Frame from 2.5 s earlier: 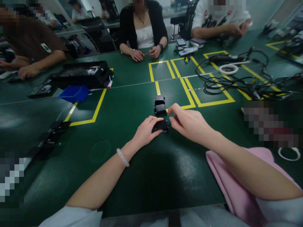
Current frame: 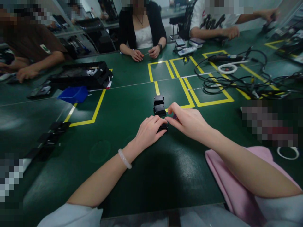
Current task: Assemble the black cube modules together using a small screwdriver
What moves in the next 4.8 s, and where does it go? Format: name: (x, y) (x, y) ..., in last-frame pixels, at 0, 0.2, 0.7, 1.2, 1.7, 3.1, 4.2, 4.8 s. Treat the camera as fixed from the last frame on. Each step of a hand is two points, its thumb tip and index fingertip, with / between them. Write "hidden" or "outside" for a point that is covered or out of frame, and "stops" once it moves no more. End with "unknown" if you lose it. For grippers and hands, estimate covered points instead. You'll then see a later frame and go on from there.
small screwdriver: (171, 115) (172, 115) (175, 114) (176, 113) (176, 112) (172, 113) stops
left hand: (166, 130)/(165, 124) (168, 129)/(166, 126) (170, 125)/(168, 123) (168, 125)/(168, 123) (160, 126)/(160, 126) (162, 135)/(164, 137) (161, 135)/(162, 135) (161, 135)/(162, 135)
right hand: (169, 118)/(170, 114) (171, 117)/(169, 114) (173, 116)/(171, 113) (175, 115)/(172, 112) (175, 109)/(173, 107) (171, 108)/(170, 107) (167, 104)/(168, 104) (166, 105)/(168, 105)

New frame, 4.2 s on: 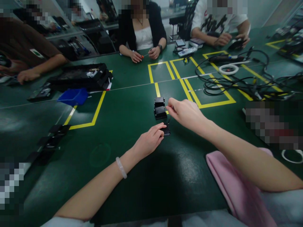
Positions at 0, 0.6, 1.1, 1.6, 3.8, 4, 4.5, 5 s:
left hand: (162, 138)/(163, 137) (162, 138)/(163, 138) (162, 138)/(162, 138) (161, 139)/(162, 139) (50, 154)/(48, 146) (90, 138)/(88, 130) (169, 134)/(166, 125) (167, 134)/(168, 124)

